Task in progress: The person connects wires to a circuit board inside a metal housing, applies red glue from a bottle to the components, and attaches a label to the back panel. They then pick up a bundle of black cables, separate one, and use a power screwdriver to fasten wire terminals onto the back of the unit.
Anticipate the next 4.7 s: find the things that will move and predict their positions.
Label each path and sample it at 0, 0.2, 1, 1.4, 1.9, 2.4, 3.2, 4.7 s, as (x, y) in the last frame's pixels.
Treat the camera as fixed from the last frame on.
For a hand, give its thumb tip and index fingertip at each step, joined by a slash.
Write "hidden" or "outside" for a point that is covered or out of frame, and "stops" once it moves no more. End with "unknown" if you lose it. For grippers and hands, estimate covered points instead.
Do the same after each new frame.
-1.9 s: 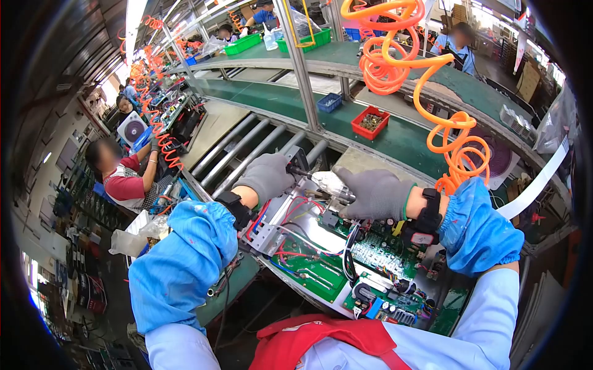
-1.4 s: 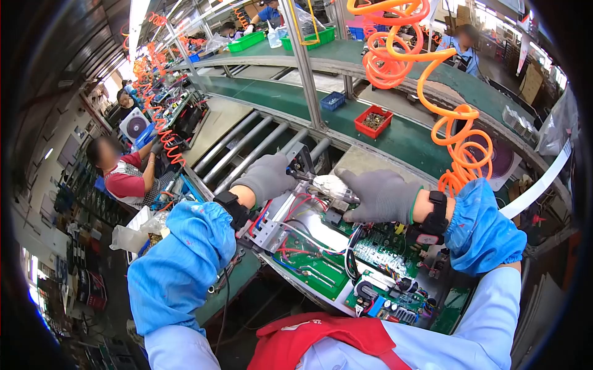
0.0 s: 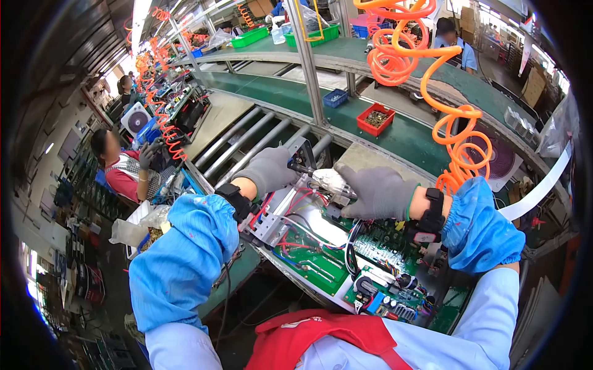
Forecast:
grey metal housing with circuit boards: (347, 252) (347, 251) (348, 251) (350, 252) (356, 240) (356, 241) (366, 249) (366, 249)
red glue bottle: hidden hidden hidden hidden hidden (206, 216) (225, 231) (317, 211)
left hand: (293, 176)/(281, 167) (285, 180)/(276, 169) (280, 177)/(276, 166) (285, 191)/(271, 174) (264, 222)/(252, 189) (248, 230)/(239, 209) (231, 239)/(223, 241) (306, 199)/(327, 206)
right hand: (347, 210)/(345, 169) (353, 213)/(347, 170) (345, 218)/(339, 173) (354, 216)/(347, 167) (446, 108)/(451, 101) (452, 94)/(450, 88) (359, 170)/(354, 156) (310, 190)/(325, 209)

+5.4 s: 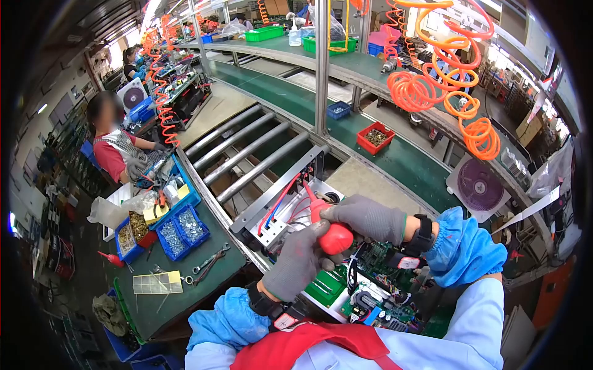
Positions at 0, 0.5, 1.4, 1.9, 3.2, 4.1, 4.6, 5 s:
grey metal housing with circuit boards: (357, 264) (357, 264) (358, 252) (349, 251) (338, 256) (339, 260) (345, 252) (337, 256)
red glue bottle: (332, 233) (329, 237) (200, 239) hidden (212, 242) stops
left hand: (322, 223)/(341, 231) (316, 226)/(334, 234) (201, 249)/(193, 242) (232, 233)/(226, 221) (315, 212)/(298, 187) (319, 205)/(300, 179) (320, 200)/(306, 180) (320, 199)/(307, 180)
right hand: (324, 212)/(331, 228) (319, 215)/(329, 234) (291, 167)/(304, 170) (300, 160)/(306, 165) (302, 177)/(322, 165) (306, 171)/(330, 156) (312, 168)/(323, 164) (310, 164)/(319, 163)

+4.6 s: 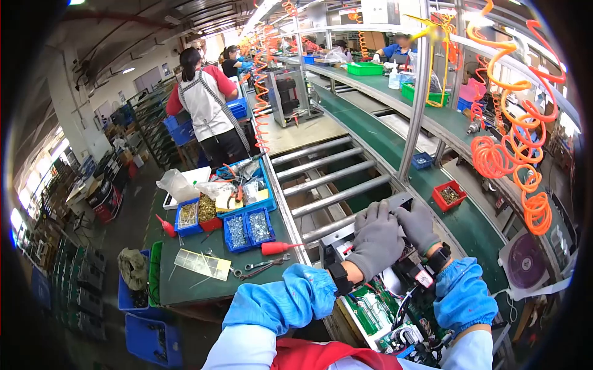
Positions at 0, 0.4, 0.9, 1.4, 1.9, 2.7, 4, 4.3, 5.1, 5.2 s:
grey metal housing with circuit boards: (398, 291) (389, 293) (397, 293) (397, 297) (391, 291) (426, 300) (441, 318) (418, 314) stops
left hand: (398, 238)/(391, 218) (398, 237)/(391, 218) (398, 245)/(395, 218) (396, 243)/(392, 219) (364, 201)/(372, 193) (395, 223)/(400, 223) (367, 363)/(373, 340) (269, 302)/(268, 294) (193, 271)/(193, 265) (193, 277)/(193, 270)
right hand: (397, 209)/(406, 208) (396, 206)/(403, 207) (395, 208)/(405, 206) (400, 209)/(402, 210) (442, 220)/(440, 213) (507, 349)/(509, 348) (523, 255)/(528, 244) (462, 366)/(470, 358) (199, 264)/(203, 261) (200, 263)/(204, 258)

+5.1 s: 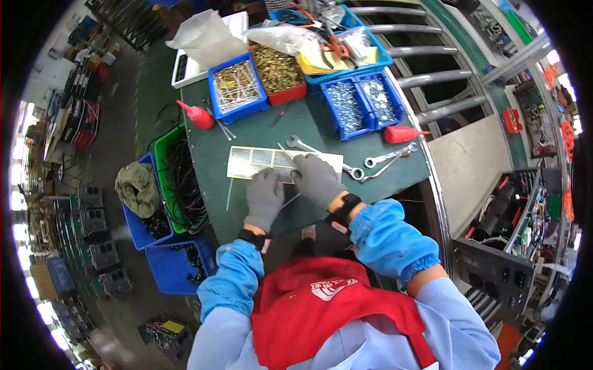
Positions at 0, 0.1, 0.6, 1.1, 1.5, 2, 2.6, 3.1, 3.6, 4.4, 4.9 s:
yellow label sheet: (283, 166) (280, 165) (284, 166) (272, 181) stops
metal tweezers: (284, 151) (281, 148) (340, 145) (334, 171) (329, 167) (321, 156) (325, 158) (325, 159) (318, 172) (314, 172) (346, 142)
silver rectangular label: hidden hidden (326, 177) (311, 164) (310, 163) (310, 163) (315, 159) (314, 159) (312, 163) (311, 162) (338, 131)
left hand: (279, 184)/(276, 173) (282, 195)/(278, 182) (295, 167)/(286, 146) (288, 181)/(280, 161) (289, 193)/(293, 178) (300, 176)/(299, 166) (310, 167)/(309, 154) (308, 169)/(309, 154) (305, 174)/(308, 155) (304, 175)/(308, 154) (307, 170)/(305, 144)
right hand: (298, 173)/(299, 163) (289, 167)/(291, 157) (349, 162)/(346, 156) (342, 179)/(343, 175) (343, 178)/(343, 174) (334, 163)/(332, 159) (337, 165)/(335, 162) (336, 166)/(337, 165) (328, 175)/(331, 179) (324, 176)/(326, 178) (355, 153)/(349, 155)

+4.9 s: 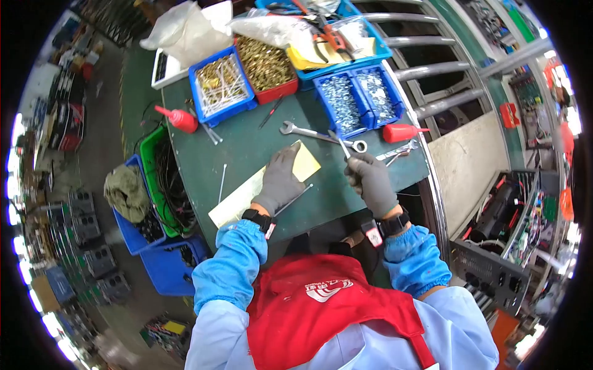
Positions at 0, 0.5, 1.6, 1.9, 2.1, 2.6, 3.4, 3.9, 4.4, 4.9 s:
metal tweezers: (345, 150) (402, 224) (487, 299) (495, 307) (494, 307) (494, 307) hidden hidden hidden (530, 319)
silver rectangular label: (335, 136) (417, 208) (496, 309) (500, 301) (500, 299) (500, 298) (500, 299) hidden hidden hidden
long white label strip: hidden hidden (512, 304) (512, 304) (512, 304) (512, 304) (512, 304) (512, 304) (555, 272) (552, 277)
left hand: (300, 177)/(298, 148) (408, 207)/(401, 208) (493, 307)/(491, 302) (498, 300)/(495, 296) (498, 298)/(497, 293) (497, 296)/(498, 290) (498, 295)/(497, 296) (498, 320)/(497, 316) (554, 267)/(552, 265) (556, 279)/(557, 275)
right hand: (354, 160)/(347, 162) (406, 239)/(404, 231) (492, 313)/(491, 311) (496, 304)/(497, 301) (496, 302)/(497, 300) (497, 300)/(496, 299) (495, 303)/(498, 297) (487, 307)/(489, 301) (479, 329)/(478, 325) (525, 325)/(526, 319)

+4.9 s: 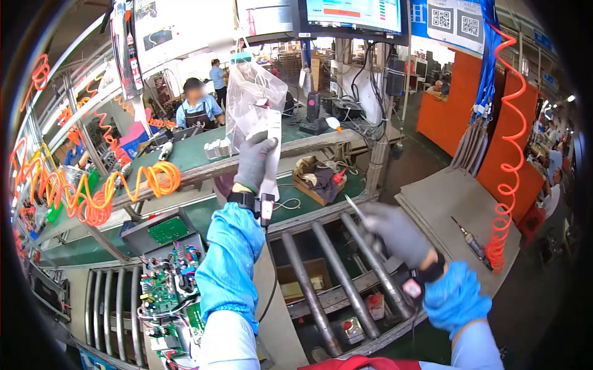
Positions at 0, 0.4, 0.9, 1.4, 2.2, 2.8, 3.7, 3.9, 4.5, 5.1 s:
grey metal housing with circuit boards: (171, 287) (171, 287) (171, 287) (171, 287) (171, 287) (182, 298) (194, 297) (190, 296) (187, 295) (209, 303)
metal tweezers: (355, 207) (292, 144) (293, 142) (350, 171) (396, 180) (365, 295) outside outside outside outside
long white label strip: (272, 157) (284, 189) (293, 188) (288, 174) (262, 212) stops
small white barcode sticker: hidden hidden (282, 135) (340, 161) (392, 171) (356, 289) outside outside outside outside
left hand: (273, 141)/(274, 134) (279, 146)/(284, 140) (281, 144)/(287, 139) (293, 173)/(297, 174) (251, 310)/(241, 296) outside/(173, 368) outside outside (161, 369)/(147, 366) outside
right hand: (369, 225)/(357, 220) (298, 144)/(293, 153) (298, 146)/(294, 151) (357, 178)/(352, 178) (390, 189)/(393, 188) (372, 296)/(366, 296) outside outside outside outside

